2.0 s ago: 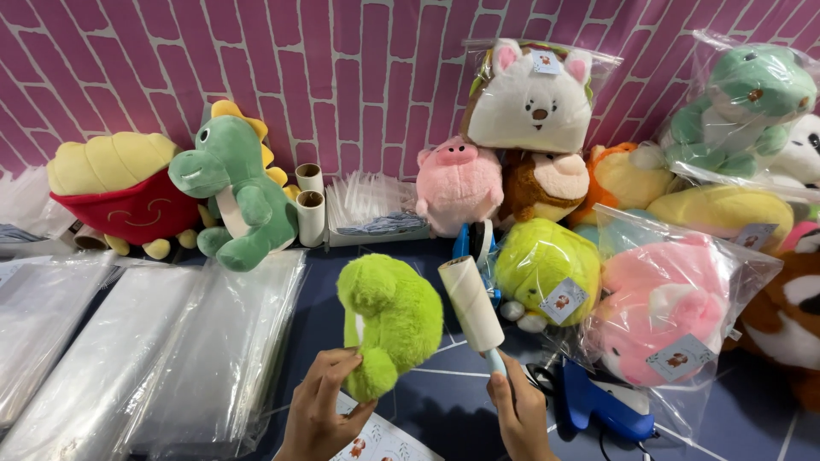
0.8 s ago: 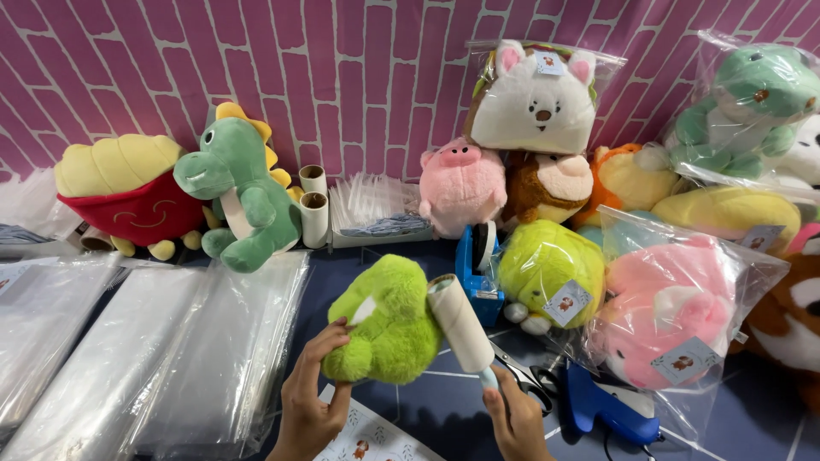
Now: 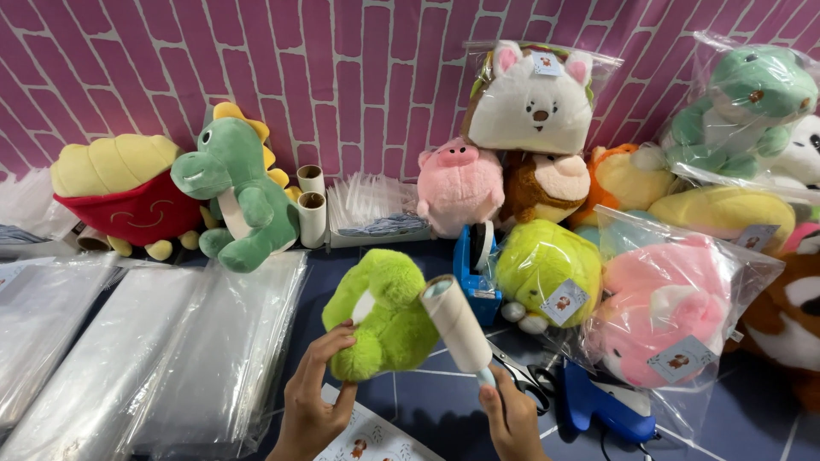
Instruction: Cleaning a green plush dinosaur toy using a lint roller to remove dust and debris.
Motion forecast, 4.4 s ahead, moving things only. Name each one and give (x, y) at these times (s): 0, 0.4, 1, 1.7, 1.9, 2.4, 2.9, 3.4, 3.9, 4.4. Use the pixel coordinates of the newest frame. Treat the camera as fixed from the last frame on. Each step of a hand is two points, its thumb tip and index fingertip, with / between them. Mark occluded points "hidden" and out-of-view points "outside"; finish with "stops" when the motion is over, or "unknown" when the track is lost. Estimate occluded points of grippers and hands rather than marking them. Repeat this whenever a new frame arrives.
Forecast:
lime green plush dinosaur: (381, 316) (379, 329) (367, 327) (367, 326) (365, 325) (368, 319) (369, 312) (359, 312) (354, 311) (346, 305)
lint roller with light blue handle: (459, 329) (430, 358) (429, 352) (429, 348) (453, 329) (489, 303) (428, 341) (439, 335) (421, 348) (442, 325)
left hand: (350, 374)/(351, 341) (356, 371)/(368, 355) (341, 375)/(368, 359) (347, 378)/(373, 360) (345, 378)/(372, 360) (336, 369)/(368, 360) (366, 380)/(334, 331) (338, 382)/(330, 348) (335, 384)/(333, 356) (332, 385)/(333, 361)
right hand: (489, 387)/(477, 370) (479, 401)/(472, 377) (476, 397)/(471, 376) (476, 398)/(468, 374) (484, 393)/(477, 369) (514, 368)/(500, 352) (471, 396)/(460, 378) (477, 392)/(466, 373) (469, 395)/(460, 377) (475, 384)/(467, 373)

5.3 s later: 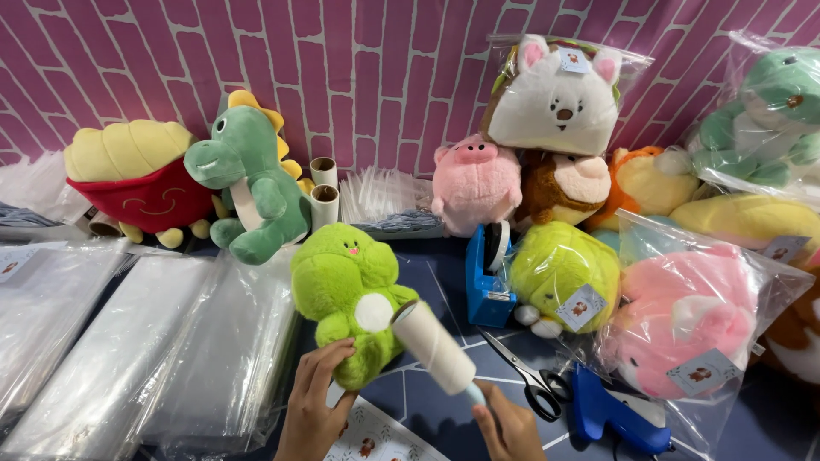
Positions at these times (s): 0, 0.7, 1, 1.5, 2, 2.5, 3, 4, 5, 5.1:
lime green plush dinosaur: (354, 303) (369, 309) (371, 309) (372, 308) (373, 306) (371, 309) (366, 310) (373, 309) stops
lint roller with light blue handle: (436, 350) (419, 356) (416, 361) (414, 366) (396, 391) (413, 368) (459, 326) (443, 339) (449, 331) (437, 342)
left hand: (359, 383)/(351, 349) (367, 389)/(357, 344) (368, 389)/(359, 342) (371, 385)/(361, 342) (369, 385)/(362, 345) (367, 384)/(362, 345) (384, 387)/(353, 349) (355, 384)/(353, 358) (323, 361)/(329, 323) (323, 360)/(317, 317)
right hand: (479, 408)/(469, 388) (464, 412)/(456, 396) (461, 415)/(455, 397) (458, 423)/(453, 399) (450, 429)/(445, 402) (459, 417)/(454, 392) (490, 393)/(481, 371) (487, 393)/(481, 375) (487, 393)/(478, 378) (481, 397)/(472, 385)

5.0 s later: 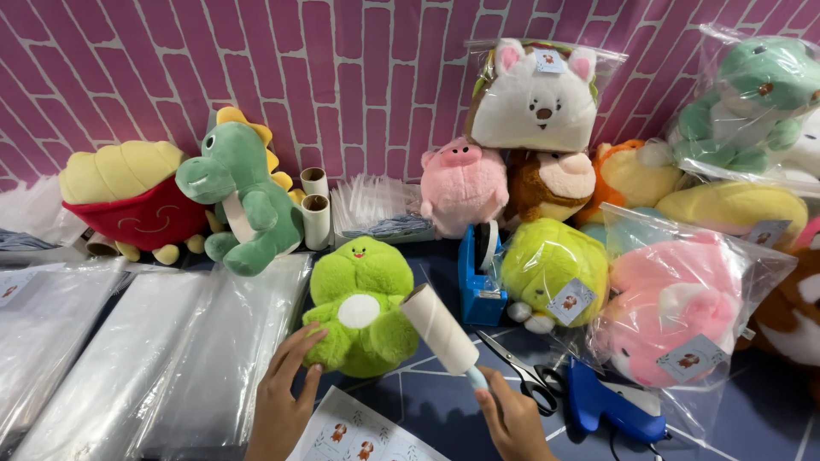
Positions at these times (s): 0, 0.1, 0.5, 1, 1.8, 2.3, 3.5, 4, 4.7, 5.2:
lime green plush dinosaur: (360, 307) (362, 307) (363, 306) (389, 347) (396, 347) stops
lint roller with light blue handle: (442, 332) (431, 343) (447, 321) (412, 375) (408, 365) (405, 368) (441, 333) (420, 348) (471, 312) (442, 336)
left hand: (318, 367)/(321, 329) (318, 366)/(310, 324) (337, 355)/(310, 331) (324, 381)/(324, 339) (336, 376)/(329, 336) (334, 380)/(335, 340) (346, 388)/(344, 348) stops
right hand: (482, 390)/(474, 376) (476, 394)/(468, 383) (486, 381)/(476, 371) (458, 416)/(451, 395) (453, 408)/(446, 393) (455, 406)/(453, 384) (474, 391)/(470, 370) (466, 398)/(463, 374) (497, 379)/(493, 355) (480, 391)/(477, 367)

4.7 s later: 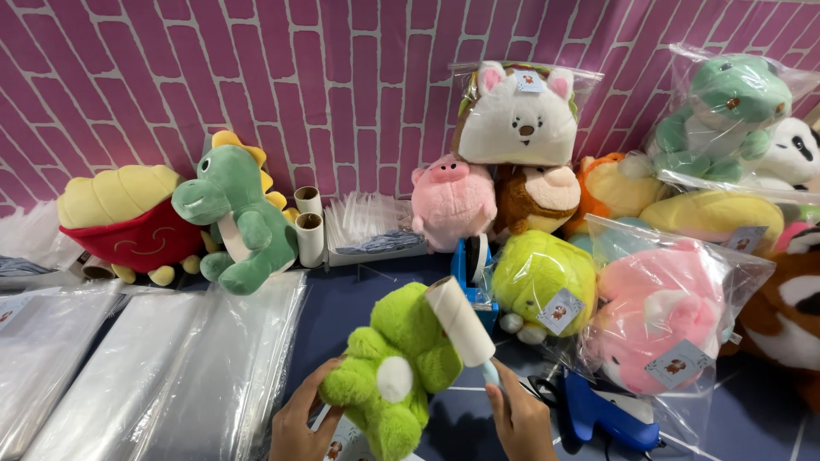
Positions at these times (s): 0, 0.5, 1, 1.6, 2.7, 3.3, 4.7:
lint roller with light blue handle: (461, 325) (433, 350) (421, 358) (451, 327) (410, 364) (444, 333) (418, 360)
left hand: (342, 403)/(337, 363) (341, 402)/(335, 363) (333, 400)/(327, 360) (331, 396)/(319, 357) (335, 396)/(320, 359) (338, 398)/(324, 361) (345, 403)/(337, 366)
right hand: (488, 391)/(484, 367) (471, 404)/(468, 379) (468, 405)/(467, 384) (480, 392)/(480, 377) (458, 409)/(458, 391) (478, 392)/(478, 375) (465, 409)/(464, 388)

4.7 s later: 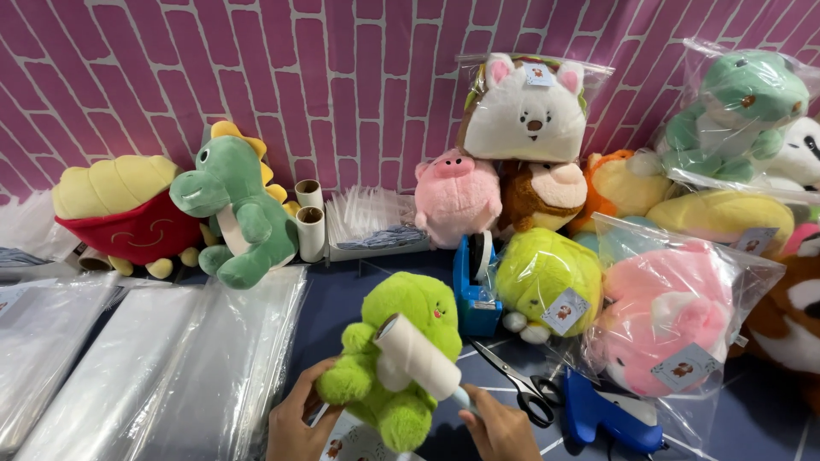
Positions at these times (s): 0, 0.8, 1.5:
lint roller with light blue handle: (419, 359) (437, 357) (479, 315)
left hand: (345, 403)/(336, 364) (347, 401)/(350, 378) (347, 405)/(351, 376)
right hand: (466, 409)/(465, 387) (473, 408)/(473, 383) (496, 388)/(488, 369)

